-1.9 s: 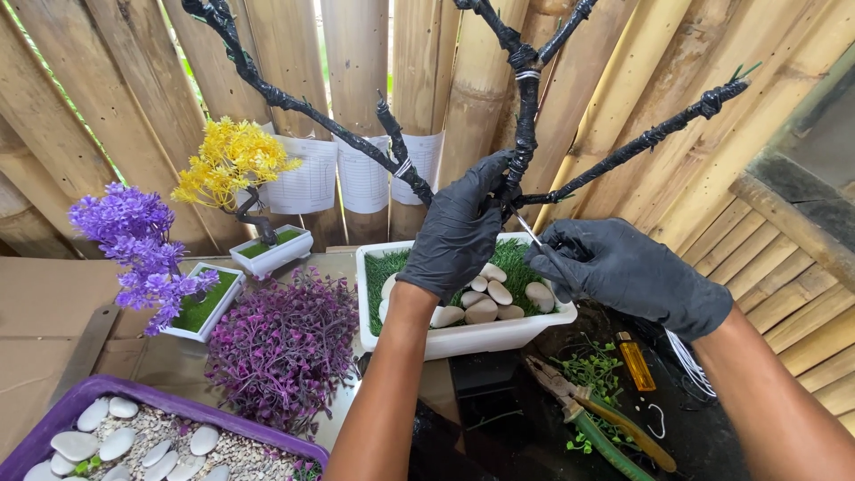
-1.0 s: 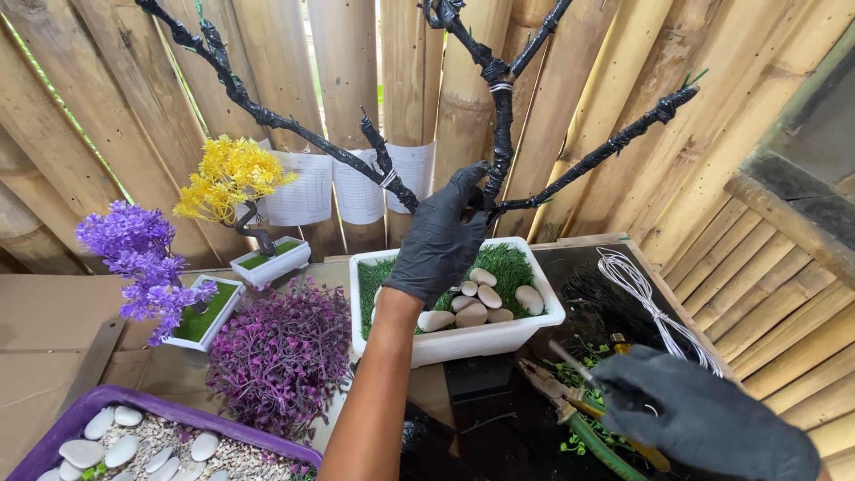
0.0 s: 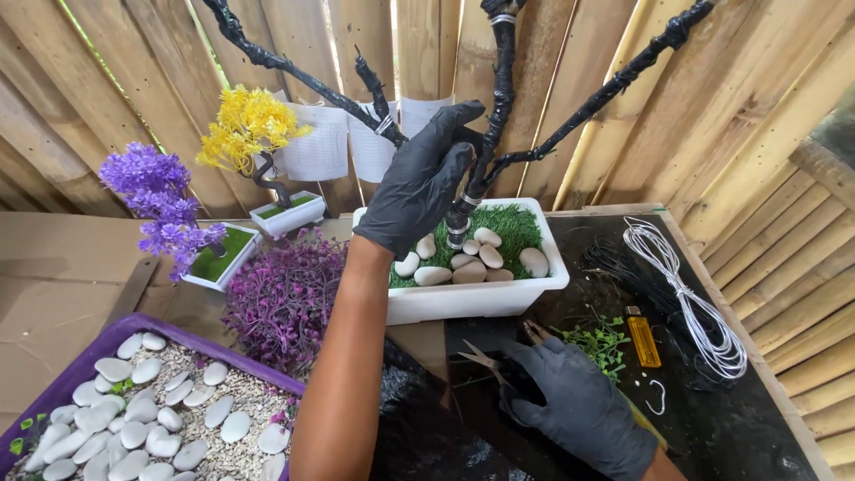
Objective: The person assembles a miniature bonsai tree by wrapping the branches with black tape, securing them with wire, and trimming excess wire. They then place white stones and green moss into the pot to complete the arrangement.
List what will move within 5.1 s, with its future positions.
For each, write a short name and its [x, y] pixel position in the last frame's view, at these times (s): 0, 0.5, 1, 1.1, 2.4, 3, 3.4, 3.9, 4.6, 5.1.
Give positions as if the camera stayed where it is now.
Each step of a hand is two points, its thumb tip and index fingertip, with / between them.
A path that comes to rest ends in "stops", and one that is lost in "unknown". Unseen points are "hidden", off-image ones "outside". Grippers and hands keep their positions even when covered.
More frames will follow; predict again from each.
black-handled scissors: [497, 370] [493, 374] [491, 367] [491, 367] [491, 375] [501, 370] [595, 329] [621, 304] [568, 292] [588, 270]
left hand: [465, 147]/[480, 108] [468, 147]/[494, 130] [500, 155]/[502, 128] [492, 163]/[502, 129] [482, 160]/[478, 102] [479, 149]/[476, 90] [459, 119]/[475, 68] [516, 88]/[502, 133] [487, 198]/[494, 169] [492, 188]/[483, 189]
right hand: [511, 401]/[500, 345] [513, 408]/[499, 348] [507, 403]/[496, 346] [508, 403]/[497, 347] [503, 401]/[496, 353] [516, 387]/[505, 352] [598, 353]/[598, 315] [623, 335]/[636, 316] [575, 306]/[578, 282] [585, 288]/[592, 277]

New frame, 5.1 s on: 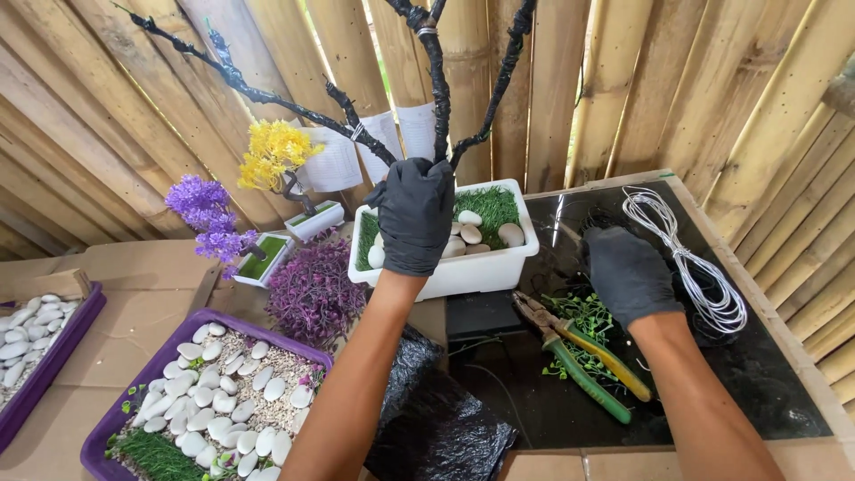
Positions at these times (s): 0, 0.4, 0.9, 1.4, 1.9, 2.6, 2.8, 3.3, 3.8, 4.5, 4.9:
black-handled scissors: [580, 242] [555, 194] [506, 205] [479, 220] [480, 217] [480, 219] [480, 217] [491, 226] [496, 225] [497, 216] [504, 211]
left hand: [448, 173]/[442, 174] [438, 201]/[434, 199] [405, 251]/[406, 253] [415, 209]/[414, 179] [446, 160]/[457, 135] [435, 167]/[436, 158] [445, 170]/[444, 164] [458, 158]/[461, 133] [472, 161]/[462, 155] [411, 228]/[409, 216] [473, 131]/[468, 110]
right hand: [576, 258]/[587, 248] [566, 216]/[562, 182] [519, 221]/[513, 195] [498, 230]/[488, 206] [487, 220]/[492, 193] [495, 225]/[493, 201] [497, 229]/[491, 208] [502, 228]/[493, 208] [504, 225]/[491, 209] [496, 245]/[500, 189] [504, 239]/[503, 190]

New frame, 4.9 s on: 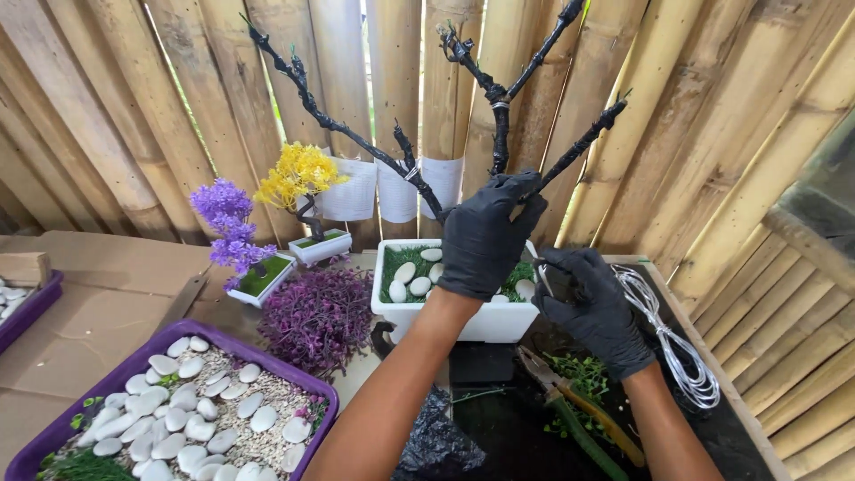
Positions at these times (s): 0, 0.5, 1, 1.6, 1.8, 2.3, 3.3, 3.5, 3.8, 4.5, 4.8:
black-handled scissors: [541, 267] [603, 278] [565, 312] [579, 324] stops
short piece of green wire: [478, 394] [478, 394] [478, 394] [478, 394] [492, 392] [430, 255] [467, 248] [467, 257] [463, 257] [446, 248] [446, 248]
left hand: [538, 194]/[539, 176] [552, 178]/[547, 184] [561, 172]/[555, 175] [478, 391]/[476, 373] [480, 393]/[470, 387] [448, 274]/[443, 280] [463, 248]/[460, 246] [459, 248]/[456, 246] [448, 252]/[444, 255] [452, 255]/[453, 260] [445, 255]/[446, 260]
right hand: [536, 293]/[545, 248] [595, 296]/[614, 282] [581, 313]/[567, 313] [582, 301]/[583, 290] [588, 282]/[594, 284] [495, 272]/[497, 264] [478, 246]/[478, 246] [479, 246]/[480, 250] [486, 255]/[483, 250] [475, 262]/[477, 254] [474, 261]/[478, 253]

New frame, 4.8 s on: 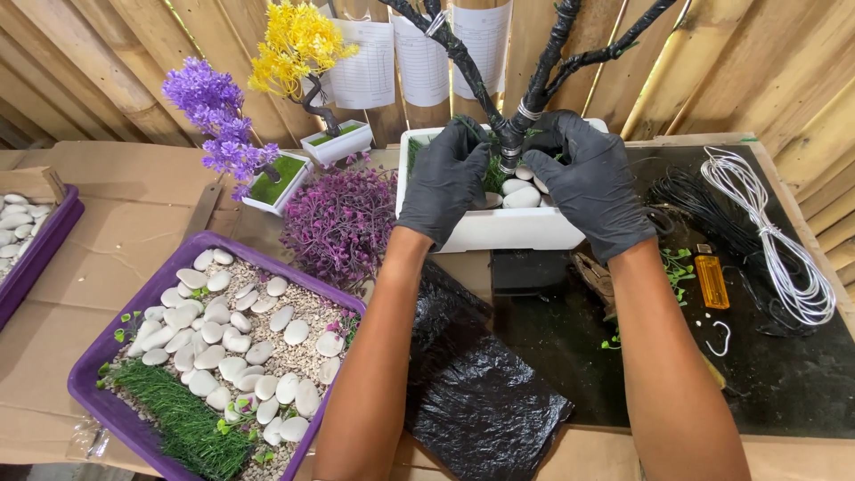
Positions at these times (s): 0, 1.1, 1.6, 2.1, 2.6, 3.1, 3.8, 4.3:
pliers with green and yellow handles: [596, 278] [596, 278] [596, 278] [619, 302] [629, 294] [643, 281] [749, 243] [631, 163]
short piece of green wire: [484, 135] [483, 130] [489, 135] [476, 131] [468, 130] stops
right hand: [521, 150]/[527, 138] [519, 143]/[521, 128] [514, 141]/[517, 128] [631, 366]/[654, 339] [639, 343]/[657, 324] [662, 315]/[655, 299] [710, 328]/[690, 314] [631, 212]/[653, 198]

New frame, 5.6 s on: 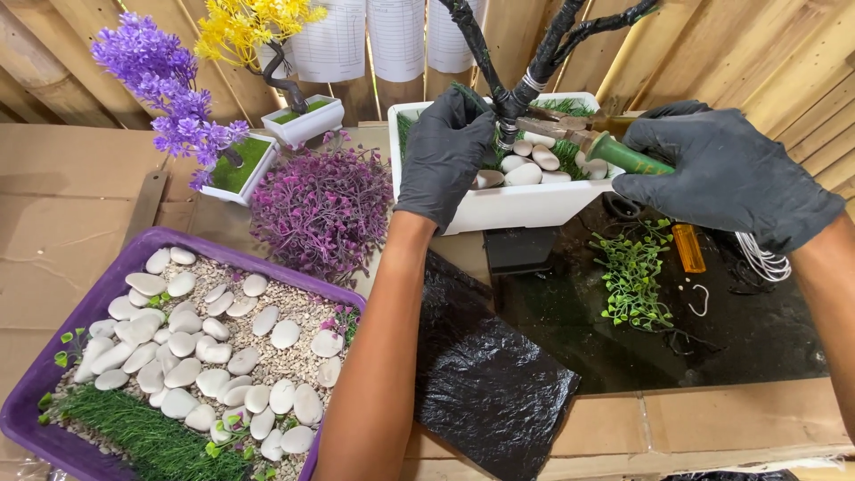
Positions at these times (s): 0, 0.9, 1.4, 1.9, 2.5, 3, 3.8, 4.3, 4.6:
pliers with green and yellow handles: [590, 136] [583, 141] [585, 144] [572, 154] [582, 148] [580, 145] [593, 125] stops
right hand: [618, 182]/[626, 162] [602, 187]/[608, 160] [598, 187]/[628, 181] [576, 188]/[607, 186] [599, 192]/[604, 169] [597, 188]/[596, 149] [617, 166]/[634, 148] [612, 134]/[641, 139] [582, 160]/[580, 96]

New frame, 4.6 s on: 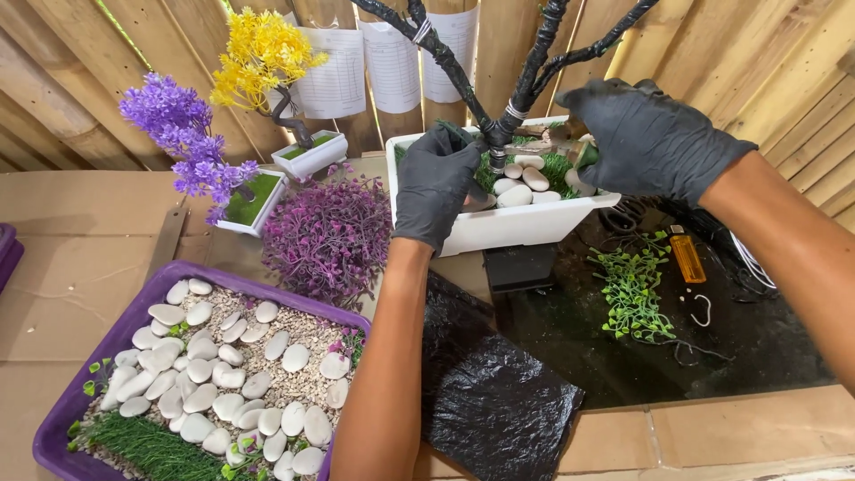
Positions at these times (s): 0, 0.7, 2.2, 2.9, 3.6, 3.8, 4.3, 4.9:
pliers with green and yellow handles: [577, 144] [550, 141] [596, 136] [646, 263] [594, 105] [573, 103] [554, 116] [544, 117]
short piece of green wire: [460, 134] [463, 135] [463, 134] [474, 132] [481, 133] [473, 130] [470, 127] [465, 127]
left hand: [478, 143]/[471, 155] [480, 146]/[473, 155] [475, 141]/[474, 154] [498, 135]/[488, 151] [487, 146]/[484, 157] [484, 145]/[483, 157] [482, 140]/[477, 154] [477, 139]/[476, 152]
right hand: [568, 179]/[562, 120] [586, 162]/[566, 141] [607, 151]/[618, 137] [635, 262]/[634, 241] [598, 94]/[588, 90] [596, 95]/[563, 95] [569, 109]/[552, 114] [553, 108]/[554, 111]

